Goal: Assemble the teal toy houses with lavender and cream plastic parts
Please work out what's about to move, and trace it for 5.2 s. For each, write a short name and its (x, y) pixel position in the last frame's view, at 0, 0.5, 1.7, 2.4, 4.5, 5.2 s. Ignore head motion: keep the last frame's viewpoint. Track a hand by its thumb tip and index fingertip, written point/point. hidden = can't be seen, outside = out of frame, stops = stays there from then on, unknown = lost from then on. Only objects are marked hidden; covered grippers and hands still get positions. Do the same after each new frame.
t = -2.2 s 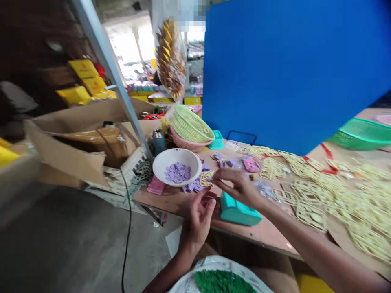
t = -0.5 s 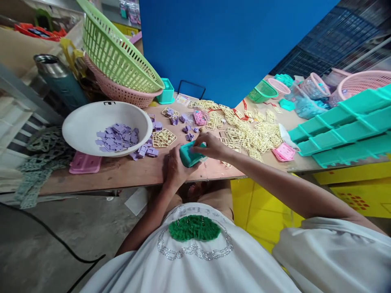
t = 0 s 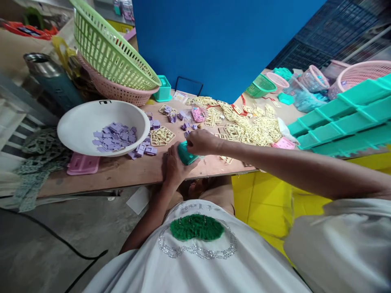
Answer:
teal toy house: (187, 153) (188, 152) (194, 155) (202, 152) hidden (195, 155)
lavender plastic part: hidden hidden hidden (197, 126) (192, 148) (195, 146)
left hand: (198, 158)/(182, 143) (197, 157)/(183, 143) (191, 165)/(180, 141) (200, 131)/(197, 121) unknown
right hand: (191, 147)/(191, 147) (191, 150)/(190, 151) (186, 115)/(186, 118) (192, 130)/(192, 134) (195, 151)/(186, 148) (197, 151)/(188, 145)

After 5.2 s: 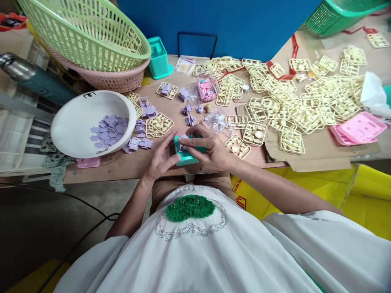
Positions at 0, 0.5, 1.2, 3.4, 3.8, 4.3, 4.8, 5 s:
teal toy house: (189, 151) (189, 153) (189, 153) (194, 153) (195, 160) stops
lavender plastic part: (183, 143) hidden hidden (186, 152) (187, 163) (187, 163) (186, 157) (185, 160)
left hand: (184, 158)/(180, 133) (183, 165)/(179, 134) (184, 168)/(181, 138) (188, 171)/(177, 137) (188, 169)/(181, 146) (186, 166)/(183, 148) (188, 165)/(179, 142) (182, 160)/(180, 146)
right hand: (185, 150)/(174, 143) (184, 152)/(173, 152) (180, 147)/(176, 157) (189, 161)/(183, 147) (192, 168)/(196, 140) (190, 167)/(193, 140) (189, 159)/(193, 140) (189, 164)/(191, 140)

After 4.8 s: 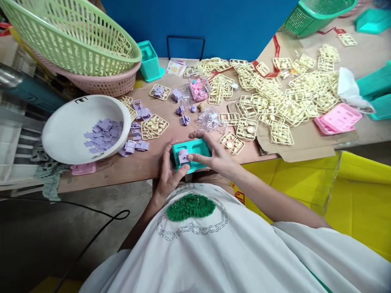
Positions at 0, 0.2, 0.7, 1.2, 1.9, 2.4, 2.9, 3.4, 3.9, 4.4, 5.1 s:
teal toy house: (191, 155) (192, 157) (195, 163) (194, 163) (194, 163) (195, 161) (194, 160) (191, 159) (187, 153) (191, 144) (190, 144)
lavender plastic part: (183, 156) (183, 159) (188, 175) (187, 168) (186, 168) (186, 163) (185, 161) (182, 158) (177, 146) (180, 139) (178, 139)
left hand: (186, 163)/(176, 142) (180, 159)/(177, 146) (195, 183)/(183, 161) (185, 171)/(182, 158) (186, 168)/(181, 159) (176, 159)/(179, 153) (180, 157)/(179, 152) (182, 154)/(178, 150) (180, 139)/(175, 143) (176, 126)/(172, 138) (189, 146)/(180, 128)
right hand: (187, 157)/(189, 139) (187, 162)/(187, 139) (193, 182)/(204, 132) (190, 175)/(200, 136) (188, 171)/(199, 142) (189, 165)/(196, 137) (187, 164)/(197, 139) (186, 158)/(195, 138) (186, 141)/(190, 120) (198, 88)/(195, 88) (190, 128)/(191, 131)

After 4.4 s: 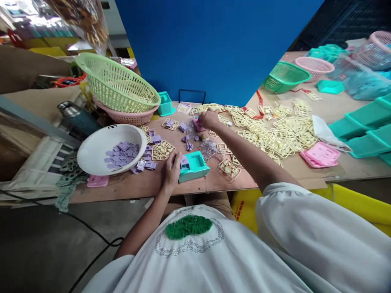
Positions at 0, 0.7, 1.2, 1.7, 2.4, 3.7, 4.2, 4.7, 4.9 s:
teal toy house: (193, 166) (192, 165) (188, 165) (191, 169) (194, 171) (187, 172) (187, 170) stops
lavender plastic part: (184, 161) (183, 160) (186, 164) (189, 168) (195, 174) (179, 170) (178, 167) stops
small pink plastic part: hidden (193, 151) (181, 153) (191, 166) (199, 173) (179, 168) (178, 165) stops
left hand: (182, 150)/(178, 160) (191, 167)/(185, 152) (184, 161)/(185, 151) (200, 179)/(185, 159) (206, 184)/(197, 170) (188, 182)/(177, 164) unknown
right hand: (200, 123)/(198, 123) (193, 152)/(194, 155) (186, 155)/(185, 160) (197, 166)/(198, 170) (203, 174)/(206, 182) (192, 181)/(187, 158) (205, 149)/(201, 146) (177, 116)/(171, 114) (155, 99)/(148, 101)

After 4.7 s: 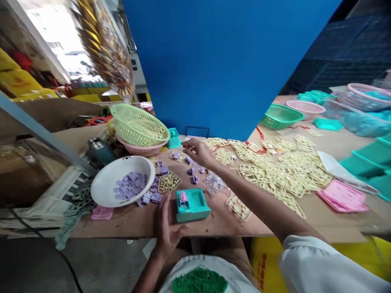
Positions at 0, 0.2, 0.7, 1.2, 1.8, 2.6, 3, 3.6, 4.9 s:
light green plastic basket: (139, 126) (138, 126) (132, 128) (116, 114) (107, 105) (159, 146) (152, 149) (153, 143) (107, 130)
bunch of cream plastic frames: hidden hidden hidden hidden hidden (172, 149) (158, 161) (152, 155) (127, 143)
right hand: (185, 150)/(179, 148) (166, 136)/(160, 137) (142, 144)/(154, 143) (130, 125)/(133, 125) (129, 123)/(132, 126) (190, 171)/(188, 175) (171, 181)/(163, 152) (157, 151)/(155, 126) (174, 169)/(166, 163)

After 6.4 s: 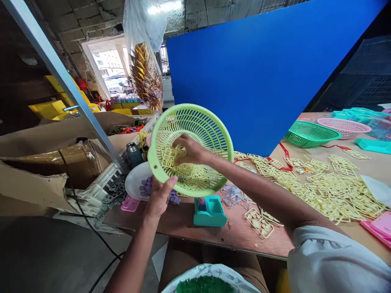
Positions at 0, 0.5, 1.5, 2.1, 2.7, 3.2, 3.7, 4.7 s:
light green plastic basket: (191, 150) (185, 144) (180, 144) (183, 146) (176, 142) (158, 135) (141, 132) (153, 111)
bunch of cream plastic frames: (183, 165) (181, 166) (191, 168) (189, 169) (185, 159) (204, 135) (194, 167) (194, 167)
left hand: (176, 173)/(166, 158) (172, 172)/(163, 156) (167, 168)/(162, 155) (169, 170)/(161, 156) (166, 170)/(156, 153) (158, 164)/(137, 149) (143, 159)/(130, 150) unknown
right hand: (175, 165)/(170, 150) (173, 169)/(166, 144) (178, 171)/(176, 161) (190, 175)/(184, 172) (185, 163)/(185, 154) (196, 145)/(204, 130) (190, 164)/(196, 156) (158, 120)/(156, 121)

